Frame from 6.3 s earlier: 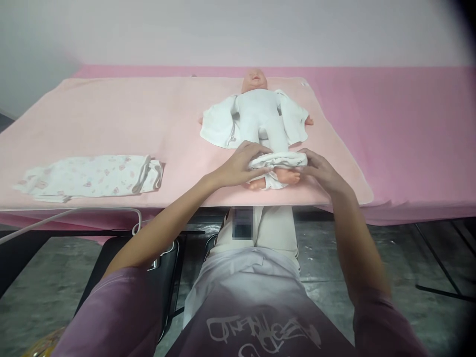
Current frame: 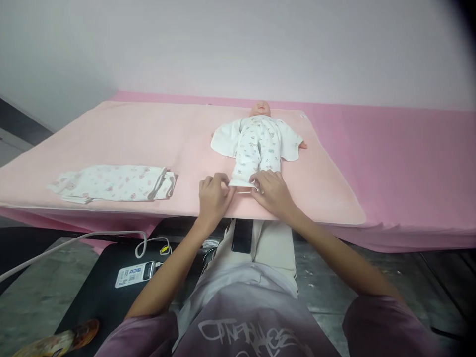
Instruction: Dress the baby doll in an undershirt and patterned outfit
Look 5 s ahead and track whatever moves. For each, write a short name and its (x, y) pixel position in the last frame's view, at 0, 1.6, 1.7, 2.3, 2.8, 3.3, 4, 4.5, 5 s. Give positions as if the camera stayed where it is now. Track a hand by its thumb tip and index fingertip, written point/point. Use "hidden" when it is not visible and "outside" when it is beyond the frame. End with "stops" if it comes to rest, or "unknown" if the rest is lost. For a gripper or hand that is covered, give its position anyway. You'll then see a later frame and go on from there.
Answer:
white patterned baby pants: (258, 151) (256, 164) stops
left hand: (229, 186)/(228, 183) (238, 158)/(238, 159) (237, 157)/(235, 158) (230, 147)/(229, 147) (234, 121)/(232, 124) (238, 152)/(236, 146) (244, 157)/(236, 159) (239, 156)/(234, 155) (249, 120)/(250, 117)

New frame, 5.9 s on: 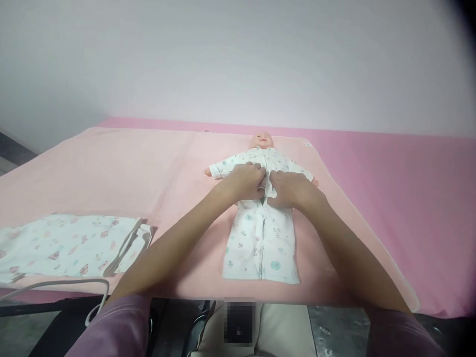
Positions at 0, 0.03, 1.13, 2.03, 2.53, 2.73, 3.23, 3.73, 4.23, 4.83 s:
left hand: (258, 192)/(256, 186) (257, 192)/(255, 187) (264, 173)/(263, 174) unknown
right hand: (266, 203)/(272, 190) (265, 204)/(271, 190) (271, 175)/(274, 170) (269, 172)/(271, 173) (269, 172)/(268, 174) (268, 174)/(273, 173) (269, 168)/(273, 172) (272, 160)/(271, 158) (271, 161)/(267, 156) (268, 156)/(271, 153)

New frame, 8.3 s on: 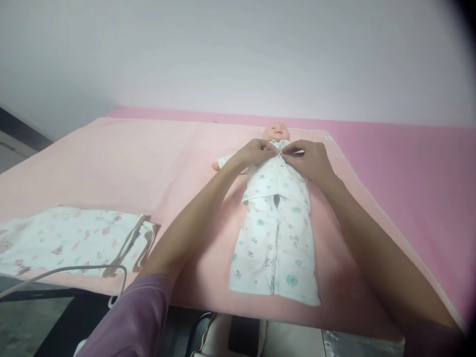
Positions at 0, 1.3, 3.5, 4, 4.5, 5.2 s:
left hand: (278, 155)/(275, 156) (277, 148)/(273, 145) (278, 138)/(274, 144) (276, 140)/(272, 140) (277, 145)/(275, 146) (279, 142)/(276, 144)
right hand: (280, 156)/(281, 154) (288, 147)/(290, 142) (279, 146)/(283, 137) (278, 146)/(282, 138) (278, 143)/(281, 136) (280, 143)/(280, 141)

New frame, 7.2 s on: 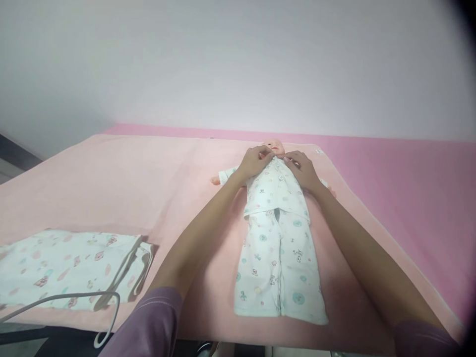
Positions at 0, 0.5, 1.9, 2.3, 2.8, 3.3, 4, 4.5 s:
left hand: (274, 154)/(274, 158) (268, 160)/(272, 160) (222, 175)/(220, 171) (230, 176)/(221, 180) (234, 180)/(229, 177) (219, 172)/(216, 176) outside/(258, 345) (245, 341)/(245, 327)
right hand: (285, 159)/(280, 158) (292, 165)/(278, 159) (324, 190)/(320, 180) (317, 189)/(317, 189) (326, 185)/(328, 188) (322, 199)/(321, 190) outside outside

